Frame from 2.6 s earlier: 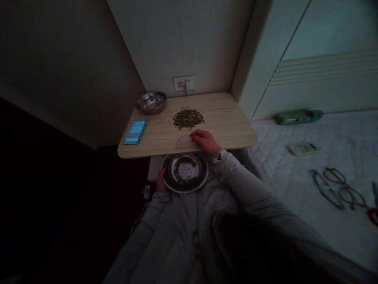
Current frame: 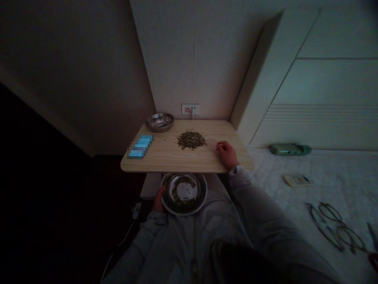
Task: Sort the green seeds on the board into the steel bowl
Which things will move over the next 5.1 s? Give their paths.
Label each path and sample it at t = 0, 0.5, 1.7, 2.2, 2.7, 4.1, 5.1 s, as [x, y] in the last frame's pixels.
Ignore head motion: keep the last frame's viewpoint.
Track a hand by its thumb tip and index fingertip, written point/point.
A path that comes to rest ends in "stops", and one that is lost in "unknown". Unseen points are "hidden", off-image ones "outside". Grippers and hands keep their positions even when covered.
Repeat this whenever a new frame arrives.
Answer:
clear plastic scraper: [212, 146] [200, 142] [199, 146] [196, 150] [193, 152] [200, 164] [199, 153]
left hand: [166, 184]/[168, 187] [164, 185]/[168, 186] [165, 185]/[170, 185] [164, 186]/[169, 185] [164, 186]/[170, 185] [171, 184]/[178, 183] [172, 183]/[178, 183]
right hand: [217, 145]/[216, 145] [205, 143]/[204, 141] [206, 148]/[203, 144] [204, 151]/[200, 147] [202, 154]/[198, 150] [210, 165]/[206, 162] [209, 156]/[205, 152]

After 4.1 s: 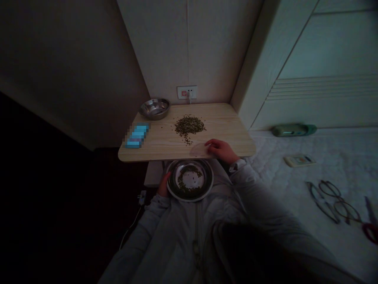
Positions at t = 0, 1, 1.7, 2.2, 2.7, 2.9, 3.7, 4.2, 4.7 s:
clear plastic scraper: [200, 150] [198, 139] [194, 137] [195, 139] [194, 142] [194, 141] [191, 150] [194, 141] [192, 144]
right hand: [210, 150]/[205, 147] [208, 141]/[204, 137] [204, 139]/[201, 135] [203, 141]/[200, 137] [203, 143]/[199, 139] [203, 143]/[199, 139] [200, 148]/[195, 145] [203, 143]/[199, 139] [202, 145]/[198, 142]

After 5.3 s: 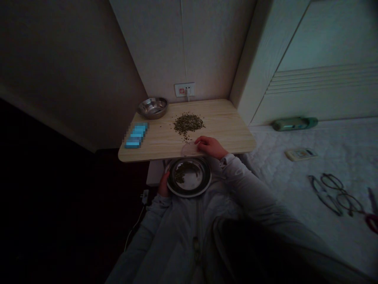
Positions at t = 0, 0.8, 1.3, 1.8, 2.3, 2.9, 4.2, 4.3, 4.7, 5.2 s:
clear plastic scraper: [190, 149] [194, 136] [194, 139] [192, 143] [191, 144] [190, 148] [192, 141] [192, 142] [196, 140] [196, 141]
right hand: [199, 147]/[195, 145] [204, 137]/[200, 134] [203, 139]/[199, 137] [202, 141]/[198, 140] [201, 142]/[197, 141] [200, 145]/[196, 145] [202, 140]/[198, 138] [201, 141]/[198, 139] [205, 138]/[201, 138] [205, 138]/[202, 138]

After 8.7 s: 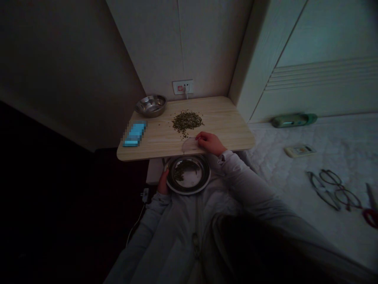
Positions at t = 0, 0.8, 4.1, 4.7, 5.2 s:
clear plastic scraper: [190, 144] [190, 141] [186, 138] [185, 141] [184, 146]

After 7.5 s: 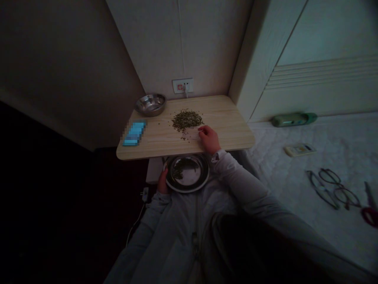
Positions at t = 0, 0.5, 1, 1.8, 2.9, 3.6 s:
clear plastic scraper: [193, 134] [201, 136] [194, 148] [196, 135] [195, 133] [192, 136]
right hand: [201, 132]/[198, 131] [211, 137]/[208, 135] [203, 146]/[200, 144] [204, 133]/[201, 131] [203, 133]/[199, 131] [202, 136]/[199, 133]

